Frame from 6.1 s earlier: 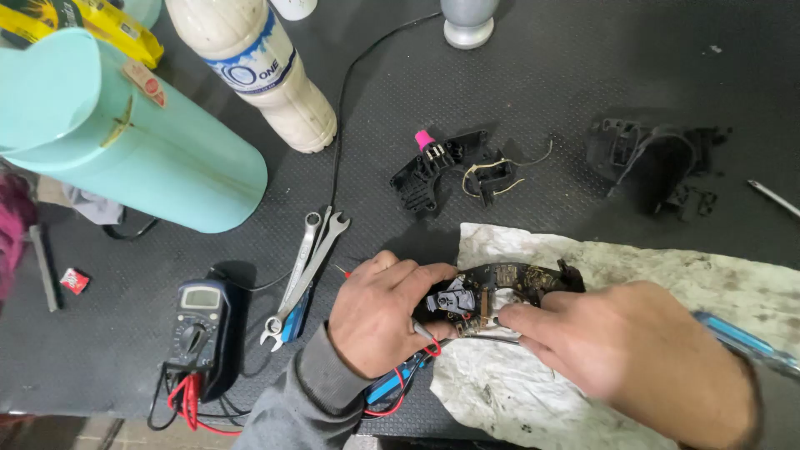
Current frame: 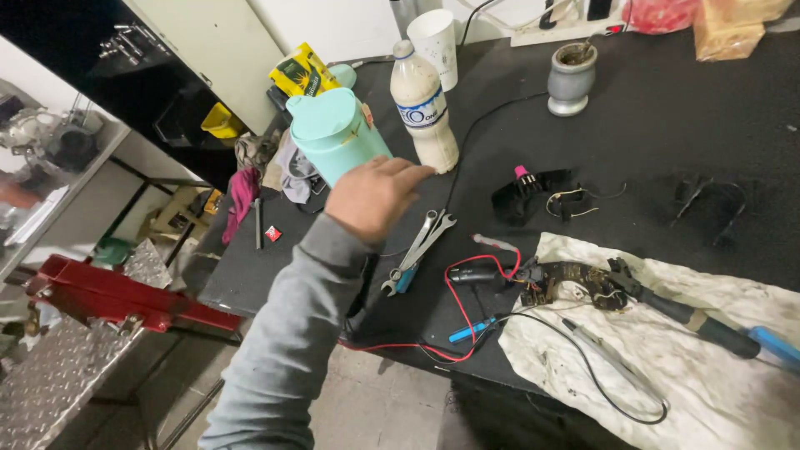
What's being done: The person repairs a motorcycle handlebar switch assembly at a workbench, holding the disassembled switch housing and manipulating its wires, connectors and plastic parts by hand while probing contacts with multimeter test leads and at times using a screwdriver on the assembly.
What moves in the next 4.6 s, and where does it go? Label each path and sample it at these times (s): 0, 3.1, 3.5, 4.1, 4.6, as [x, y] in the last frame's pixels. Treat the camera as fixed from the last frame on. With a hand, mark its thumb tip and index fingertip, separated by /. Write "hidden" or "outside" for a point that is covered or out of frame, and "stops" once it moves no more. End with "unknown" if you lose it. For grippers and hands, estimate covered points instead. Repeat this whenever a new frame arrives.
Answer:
black switch assembly with stalks: [572, 280] [572, 280] [572, 280] [572, 280] [592, 254]
medium blue-handled screwdriver: [408, 275] hidden hidden [533, 231] [627, 328]

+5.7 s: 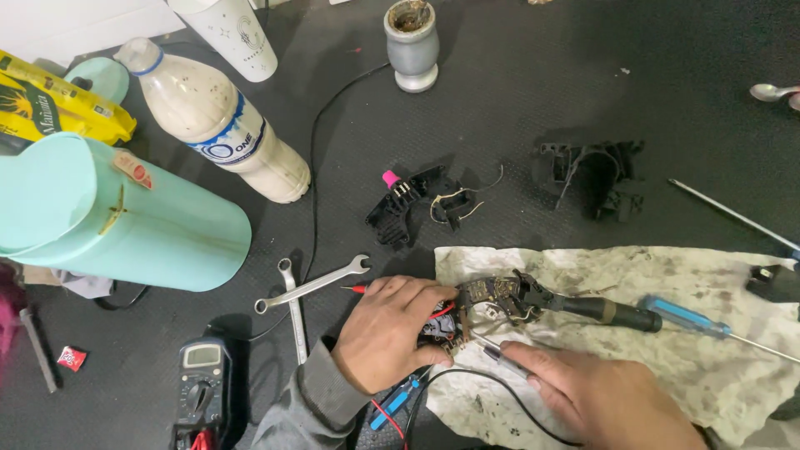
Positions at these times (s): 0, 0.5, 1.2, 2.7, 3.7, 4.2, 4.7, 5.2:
left hand: [448, 368]/[450, 294] [449, 365]/[452, 297] [449, 366]/[452, 298] [456, 357]/[459, 325] stops
right hand: [536, 390]/[505, 344] [537, 379]/[506, 340] [532, 380]/[493, 339] [533, 389]/[490, 333] [529, 393]/[490, 336] [527, 387]/[483, 330] [534, 388]/[487, 327] [533, 393]/[490, 335]

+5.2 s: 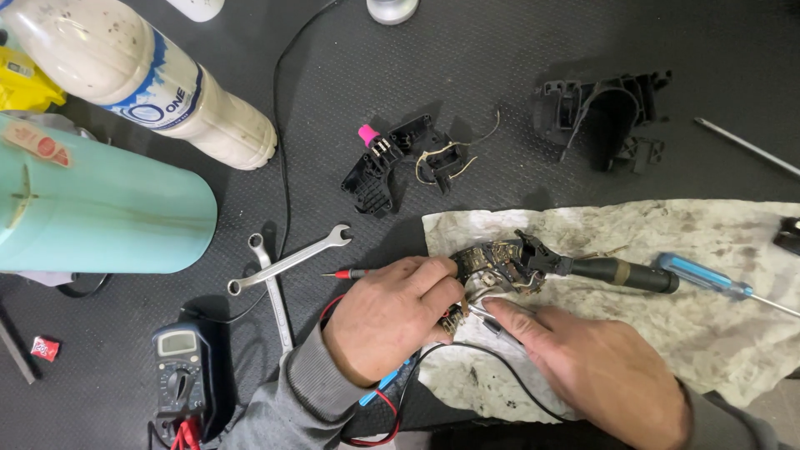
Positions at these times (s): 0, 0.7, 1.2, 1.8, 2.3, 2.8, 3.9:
black switch assembly with stalks: [489, 260] [491, 258] [496, 259] [518, 315] [480, 247] [479, 249] [458, 283]
medium blue-handled screwdriver: [482, 314] [481, 311] [489, 316] [527, 317] [564, 317] [575, 323] [575, 323]
long screwdriver with translucent blue handle: [722, 283] [722, 283] [722, 283] [722, 283] [722, 283] [722, 275] [662, 256]
left hand: [449, 340]/[455, 294] [446, 345]/[456, 294] [454, 343]/[460, 295] [454, 305]/[463, 292] [439, 309]/[443, 269] [431, 313]/[442, 266] [383, 401]/[362, 386]
right hand: [538, 360]/[491, 300] [546, 351]/[483, 295] [543, 350]/[492, 297] [570, 337]/[541, 300] [610, 365]/[598, 331] [715, 312]/[733, 270] [661, 273]/[670, 251]

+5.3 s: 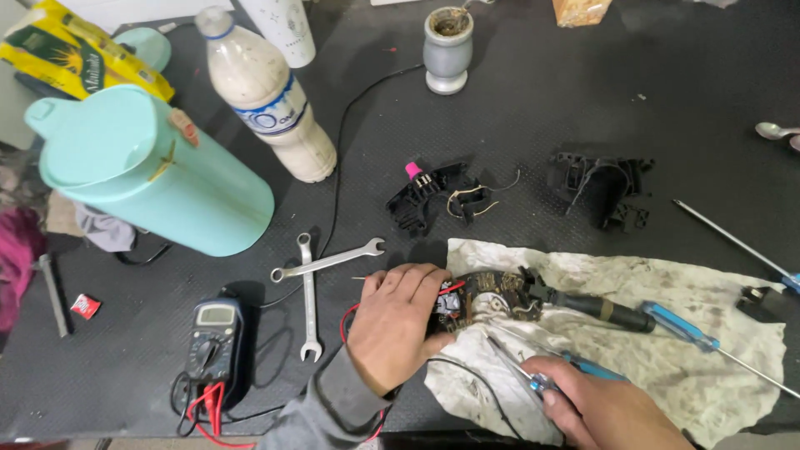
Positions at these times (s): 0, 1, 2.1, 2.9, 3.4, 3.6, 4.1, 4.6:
small blue screwdriver: [538, 381] [507, 363] [494, 349] [487, 340] [487, 351] [488, 355] [500, 349] [487, 351]
left hand: [451, 342]/[443, 267] [449, 331]/[458, 273] [452, 331]/[457, 270] [452, 330]/[468, 297] [455, 335]/[470, 286] [456, 334]/[465, 293] stops
right hand: [549, 401]/[529, 363] [521, 381]/[497, 344] [517, 384]/[491, 336] [509, 372]/[485, 325] [522, 385]/[497, 353] [520, 400]/[493, 363] [522, 384]/[504, 343] [510, 385]/[489, 340]

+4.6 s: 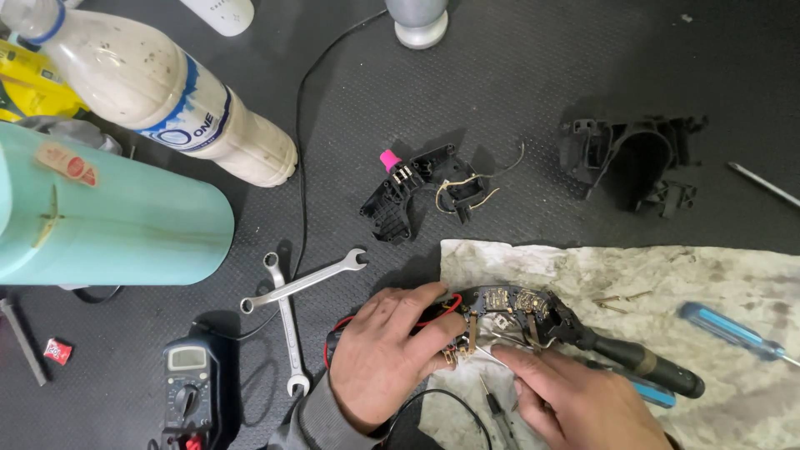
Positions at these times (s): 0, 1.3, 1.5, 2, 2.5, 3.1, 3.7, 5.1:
black switch assembly with stalks: [502, 304] [499, 304] [500, 305] [508, 310] [497, 301] [489, 328] [523, 340] [532, 333]
small blue screwdriver: [498, 360] [491, 357] [490, 357] [502, 359] [513, 362] [534, 396] [536, 446] [516, 409]
left hand: [452, 366]/[456, 320] [449, 372]/[455, 322] [450, 369]/[457, 321] [459, 368]/[459, 319] [444, 376]/[453, 316] [445, 352]/[435, 306] [496, 398]/[497, 350] [510, 387]/[503, 347]
right hand: [526, 397]/[498, 348] [529, 399]/[492, 344] [534, 402]/[493, 342] [548, 426]/[509, 387] [548, 400]/[523, 361] [547, 419]/[525, 382] outside/[529, 420] outside/[526, 413]

